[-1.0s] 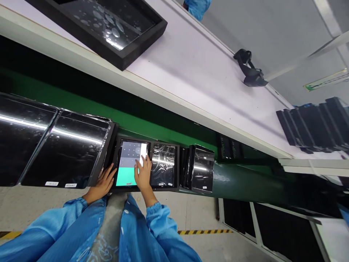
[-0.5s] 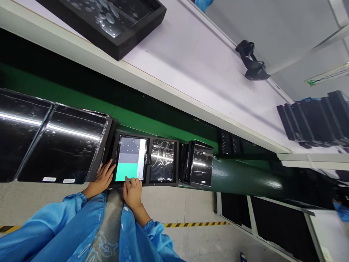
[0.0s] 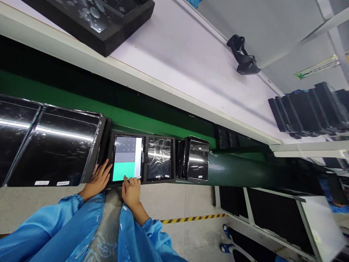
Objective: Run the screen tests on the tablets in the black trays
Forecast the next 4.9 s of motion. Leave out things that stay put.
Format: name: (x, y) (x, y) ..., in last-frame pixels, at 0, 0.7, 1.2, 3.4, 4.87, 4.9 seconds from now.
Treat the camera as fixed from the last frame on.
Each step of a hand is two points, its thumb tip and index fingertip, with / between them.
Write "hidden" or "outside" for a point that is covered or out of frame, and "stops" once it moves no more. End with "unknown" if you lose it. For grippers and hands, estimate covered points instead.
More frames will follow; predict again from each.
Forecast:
black tray with two tablets: (145, 159) (145, 159) (145, 159) (143, 163) (159, 123) (158, 123)
left hand: (108, 175)/(112, 165) (109, 174)/(112, 163) (119, 153)/(118, 144) unknown
right hand: (123, 184)/(123, 176) (148, 177)/(146, 173) (160, 166)/(159, 162) (225, 185)/(229, 188) (173, 133)/(170, 132) (174, 133)/(171, 131)

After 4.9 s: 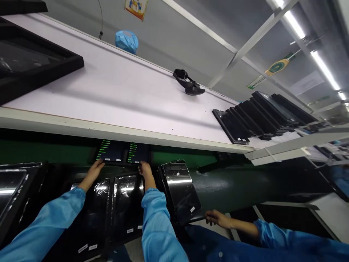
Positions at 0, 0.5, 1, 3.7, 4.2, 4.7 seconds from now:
black tray with two tablets: (124, 151) (128, 152) (131, 151) (161, 153) stops
left hand: (104, 163)/(105, 160) (92, 192)/(95, 183) (78, 217)/(81, 205) (148, 202)/(142, 180) unknown
right hand: (143, 159)/(140, 158) (144, 177)/(143, 173) (140, 162)/(142, 161) outside/(185, 260) unknown

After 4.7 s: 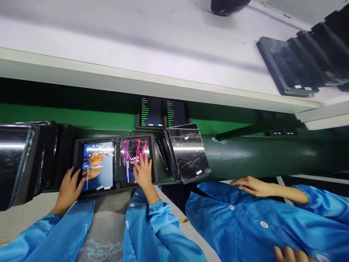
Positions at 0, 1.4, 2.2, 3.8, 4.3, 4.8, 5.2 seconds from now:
left hand: (82, 180)/(80, 168) (84, 164)/(84, 156) (79, 167)/(76, 162) (97, 144)/(97, 136) (138, 145)/(134, 132) (139, 139)/(137, 133) (112, 139)/(114, 138)

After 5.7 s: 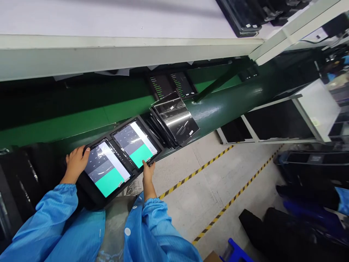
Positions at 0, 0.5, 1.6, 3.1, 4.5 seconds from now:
left hand: (88, 149)/(85, 146) (94, 148)/(88, 142) (97, 148)/(89, 143) (93, 144)/(91, 142) (77, 166)/(76, 166)
right hand: (144, 161)/(151, 159) (118, 187)/(125, 178) (111, 187)/(124, 177) unknown

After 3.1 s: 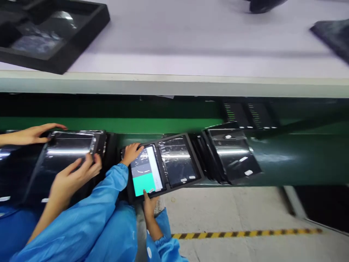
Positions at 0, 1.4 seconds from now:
left hand: (141, 147)/(139, 145) (124, 159)/(122, 159)

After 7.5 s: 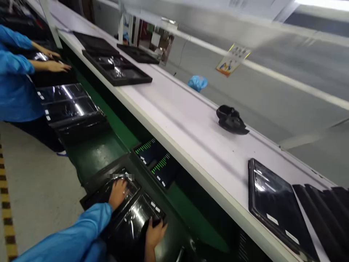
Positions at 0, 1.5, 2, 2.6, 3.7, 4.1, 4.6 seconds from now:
black tray with two tablets: (125, 211) (122, 215) (122, 215) (122, 215) (122, 215) (122, 215) (121, 200)
left hand: (127, 192)/(128, 187) (91, 211)/(90, 201) (106, 213)/(112, 204) (97, 196)/(101, 189) (82, 136)/(69, 122) (88, 144)/(88, 137) (94, 187)/(92, 178)
right hand: (153, 218)/(158, 217) (148, 231)/(154, 224) (124, 229)/(130, 219) (123, 232)/(129, 222) unknown

